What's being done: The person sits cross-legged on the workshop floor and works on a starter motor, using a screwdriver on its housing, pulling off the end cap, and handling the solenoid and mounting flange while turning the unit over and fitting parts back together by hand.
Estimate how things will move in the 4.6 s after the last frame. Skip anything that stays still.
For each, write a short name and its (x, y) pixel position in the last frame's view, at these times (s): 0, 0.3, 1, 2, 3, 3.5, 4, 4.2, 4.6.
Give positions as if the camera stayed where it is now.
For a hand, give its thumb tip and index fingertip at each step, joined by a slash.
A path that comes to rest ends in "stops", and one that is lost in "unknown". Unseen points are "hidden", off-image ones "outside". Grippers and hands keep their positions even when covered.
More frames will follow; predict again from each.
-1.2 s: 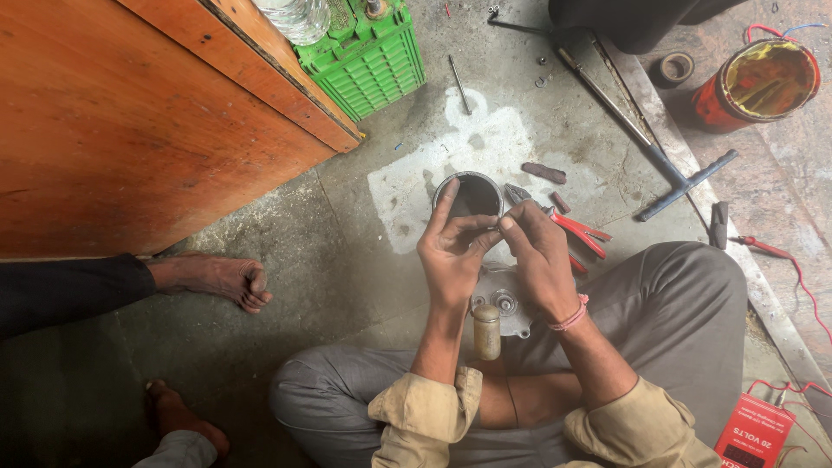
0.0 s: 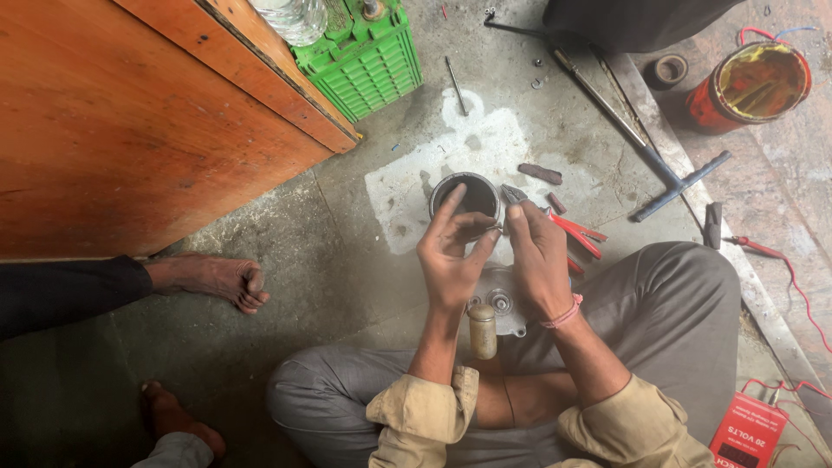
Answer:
starter motor with grey flange and solenoid: (497, 309) (497, 309) (497, 309) (497, 309) (482, 217) hidden hidden hidden hidden
small metal fastener: (501, 227) (495, 220) (497, 206) hidden hidden hidden hidden hidden hidden
left hand: (495, 233)/(463, 186) (493, 232)/(465, 185) (493, 229)/(472, 184) (479, 279)/(458, 230) (500, 249)/(490, 219) (236, 184)/(192, 172) (143, 185)/(86, 178) (137, 187)/(74, 180) (376, 218)/(332, 191)
right hand: (506, 213)/(506, 231) (501, 215)/(503, 231) (498, 212)/(496, 215) (524, 217)/(519, 194) (488, 13)/(489, 3) (488, 10)/(479, 3) (489, 16)/(487, 12) (486, 19)/(488, 17) (479, 29)/(483, 23)

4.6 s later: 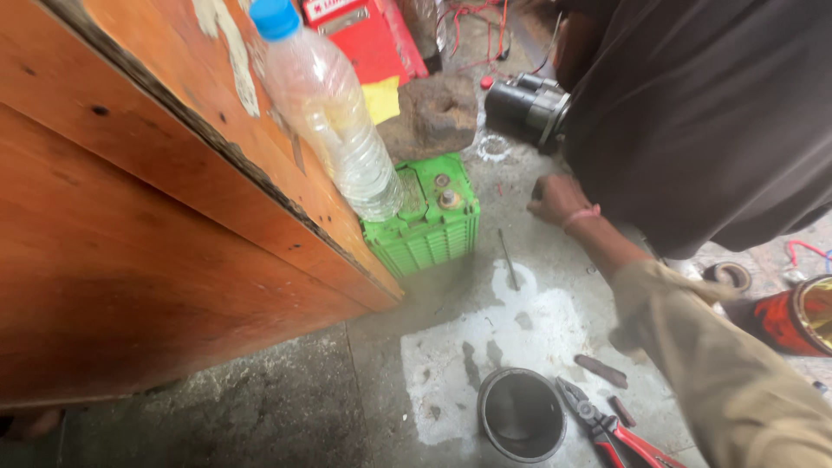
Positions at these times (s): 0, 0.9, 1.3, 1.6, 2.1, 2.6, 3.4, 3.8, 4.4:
left hand: (414, 419)/(367, 377) outside outside outside outside outside outside outside outside
right hand: (535, 208)/(538, 202) outside outside outside outside outside outside outside outside

